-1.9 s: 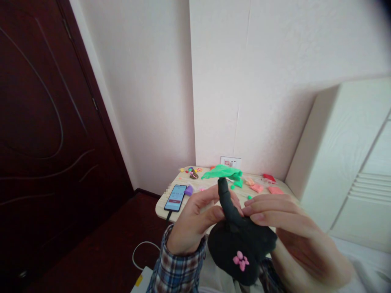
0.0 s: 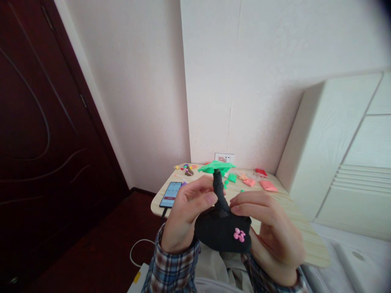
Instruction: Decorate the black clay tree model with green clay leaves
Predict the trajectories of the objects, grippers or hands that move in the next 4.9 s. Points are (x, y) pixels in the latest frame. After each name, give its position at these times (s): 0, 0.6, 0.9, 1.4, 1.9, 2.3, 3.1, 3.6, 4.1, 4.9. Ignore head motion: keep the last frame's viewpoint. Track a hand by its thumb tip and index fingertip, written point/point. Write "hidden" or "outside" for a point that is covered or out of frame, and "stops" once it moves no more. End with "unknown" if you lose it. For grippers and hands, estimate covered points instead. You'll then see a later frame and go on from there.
black clay tree model with green top: hidden hidden (238, 195) (243, 187) (231, 185) (233, 195) (230, 203) stops
small green clay piece: (242, 191) (242, 191) (242, 191) (242, 191) (242, 191) (242, 191) (242, 191) (259, 189) (256, 184) (234, 189)
left hand: (223, 193)/(227, 195) (207, 177)/(205, 176) (199, 175)/(203, 173) (229, 189)/(229, 182) (218, 189)/(217, 183) (222, 196)/(221, 191) (211, 189)/(210, 187) (209, 187)/(207, 184) (230, 188)/(230, 185) (216, 184)/(212, 183)
right hand: (237, 222)/(231, 215) (239, 221)/(234, 214) (254, 202)/(254, 198) (249, 191)/(246, 188) (256, 189)/(253, 185) (236, 196)/(233, 188) (229, 206)/(230, 200) (240, 184)/(242, 181) (239, 183)/(244, 176) (249, 196)/(247, 190)

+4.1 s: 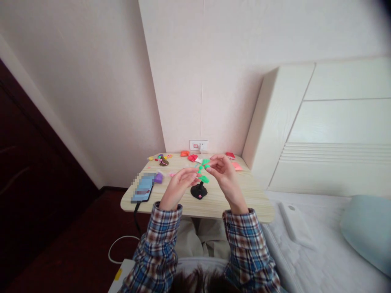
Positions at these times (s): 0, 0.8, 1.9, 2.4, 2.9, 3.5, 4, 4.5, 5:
small green clay piece: (207, 167) (184, 174) (193, 199) (193, 199) (192, 199) (192, 201) (188, 193) (178, 212) hidden
left hand: (197, 174)/(199, 171) (185, 172)/(182, 172) (194, 200)/(199, 191) (194, 199)/(199, 190) (193, 196)/(197, 189) (195, 200)/(198, 195) (190, 189)/(189, 189) (181, 206)/(177, 210) (193, 197)/(195, 198)
right hand: (207, 168)/(211, 161) (217, 179)/(216, 174) (205, 198)/(203, 187) (202, 198)/(201, 188) (202, 198)/(201, 187) (202, 200)/(200, 189) (207, 199)/(205, 191) (179, 216)/(181, 216) (213, 201)/(203, 189)

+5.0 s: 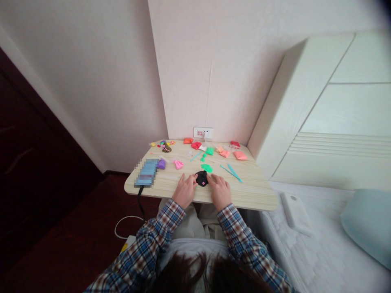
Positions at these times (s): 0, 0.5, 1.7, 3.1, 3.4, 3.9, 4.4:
left hand: (196, 183)/(198, 184) (197, 178)/(198, 180) (182, 170)/(181, 171) (194, 178)/(197, 175) (195, 178)/(198, 174) (199, 179)/(201, 179) (200, 179)/(201, 179)
right hand: (216, 187)/(206, 176) (219, 183)/(207, 174) (202, 173)/(203, 168) (213, 179)/(205, 169) (213, 180)/(203, 169) (211, 183)/(202, 168) (210, 181)/(202, 168)

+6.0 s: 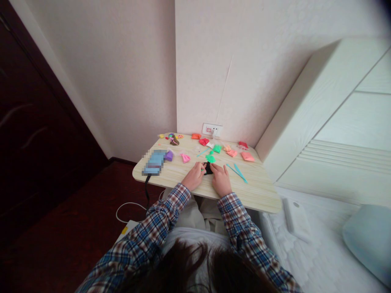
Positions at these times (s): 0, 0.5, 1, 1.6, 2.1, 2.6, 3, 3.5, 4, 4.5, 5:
small green clay piece: (201, 169) (200, 169) (201, 171) (204, 176) stops
right hand: (217, 178)/(209, 164) (217, 178)/(209, 166) (209, 175)/(205, 175) (204, 177)/(205, 181) (203, 178)/(203, 179) (201, 179)/(203, 177) (202, 178)/(202, 177) stops

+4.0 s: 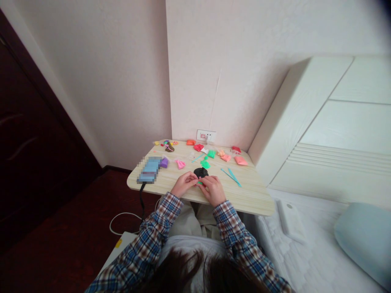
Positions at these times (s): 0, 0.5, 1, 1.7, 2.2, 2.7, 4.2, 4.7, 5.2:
small green clay piece: (200, 183) (199, 182) (198, 182) (197, 179) (190, 175) hidden (204, 179) stops
left hand: (200, 181)/(197, 180) (200, 181)/(198, 180) (199, 180)/(196, 179) (199, 180)/(195, 179) (192, 177)/(194, 176) (194, 179)/(197, 179) (203, 181)/(205, 177) (202, 180)/(203, 179) (200, 180)/(202, 177)
right hand: (197, 184)/(197, 183) (199, 183)/(198, 183) (200, 183)/(198, 183) (201, 181)/(200, 183) (207, 179)/(203, 177) (206, 180)/(201, 181) (205, 180)/(204, 173) (204, 180)/(203, 174) (201, 179)/(201, 188)

